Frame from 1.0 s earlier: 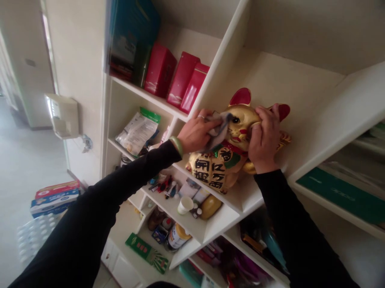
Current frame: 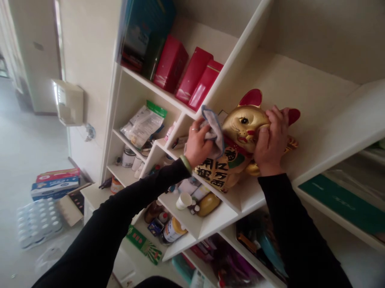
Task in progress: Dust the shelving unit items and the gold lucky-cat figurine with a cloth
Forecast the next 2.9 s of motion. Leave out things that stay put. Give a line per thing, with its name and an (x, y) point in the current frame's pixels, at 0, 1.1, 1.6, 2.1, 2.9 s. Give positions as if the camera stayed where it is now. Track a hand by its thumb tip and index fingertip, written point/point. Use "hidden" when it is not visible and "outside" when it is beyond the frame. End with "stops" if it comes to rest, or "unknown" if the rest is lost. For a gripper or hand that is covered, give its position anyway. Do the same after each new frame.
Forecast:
grey cloth with blue trim: (213, 132) (221, 141) (234, 114) (241, 113) (233, 115)
left hand: (207, 139)/(215, 129) (212, 144)/(221, 136) (227, 113)/(237, 104) (234, 114)/(240, 108) (222, 123)/(226, 123)

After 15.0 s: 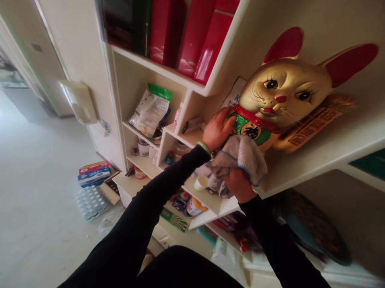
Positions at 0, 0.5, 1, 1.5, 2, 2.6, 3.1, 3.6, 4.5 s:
grey cloth with blue trim: (239, 158) (241, 180) (230, 126) (225, 134) (229, 125) (230, 117) (216, 134) (218, 133) (221, 117)
gold lucky-cat figurine: (268, 116) (264, 109) (265, 117) (260, 118) (260, 118) (258, 117) (256, 120) (262, 116) (265, 118)
left hand: (237, 117)/(234, 109) (239, 208)/(233, 159) (229, 117)/(233, 105) (230, 124)/(233, 123) (228, 120)/(233, 120) (230, 109)/(235, 112) (223, 149)/(221, 132) (230, 146)/(239, 136) (220, 109)/(220, 120)

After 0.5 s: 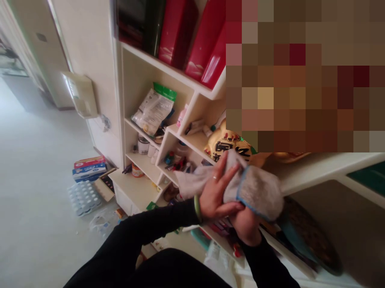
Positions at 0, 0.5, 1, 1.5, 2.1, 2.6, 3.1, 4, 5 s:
grey cloth with blue trim: (244, 184) (235, 130) (228, 138) (233, 130) (234, 122) (220, 138) (221, 136) (224, 121) (213, 139)
gold lucky-cat figurine: (271, 116) (270, 124) (266, 125) (265, 125) (263, 124) (261, 126) (268, 123) stops
left hand: (240, 211)/(236, 163) (235, 122)/(239, 110) (234, 129)/(236, 128) (233, 124)/(237, 124) (235, 113)/(239, 117) (225, 152)/(225, 136) (233, 150)/(241, 141) (224, 113)/(223, 123) unknown

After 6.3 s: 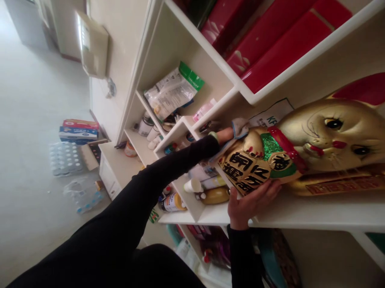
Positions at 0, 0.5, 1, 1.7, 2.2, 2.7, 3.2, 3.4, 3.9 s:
grey cloth with blue trim: (235, 132) (222, 158) (214, 161) (210, 156) (216, 162) (222, 173) (211, 215) (201, 223) (223, 173)
gold lucky-cat figurine: (295, 152) (295, 153) (296, 153) (294, 151) (301, 152) (319, 152) (301, 150) stops
left hand: (240, 130)/(241, 137) (246, 166)/(250, 153) (219, 175)/(227, 163) (216, 160)/(220, 153) (223, 181)/(232, 166) (225, 191)/(235, 183) (209, 188)/(212, 191) (227, 216)/(225, 220) (208, 146)/(211, 133)
right hand: (229, 188)/(271, 181) (228, 187)/(270, 180) (228, 188)/(271, 181) (228, 188)/(271, 181) (233, 187)/(272, 179) (240, 192)/(272, 180) (208, 222)/(241, 203) (209, 213)/(216, 199) (215, 151)/(207, 143)

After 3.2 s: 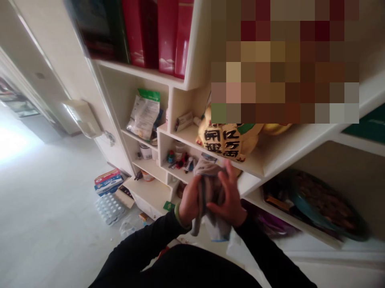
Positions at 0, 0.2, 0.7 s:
grey cloth with blue trim: (209, 192) (205, 202) (207, 153)
left hand: (201, 172)/(208, 173) (215, 186)/(223, 190) (181, 141)/(183, 129)
right hand: (207, 199)/(221, 170) (213, 192)/(213, 178) (189, 142)/(183, 138)

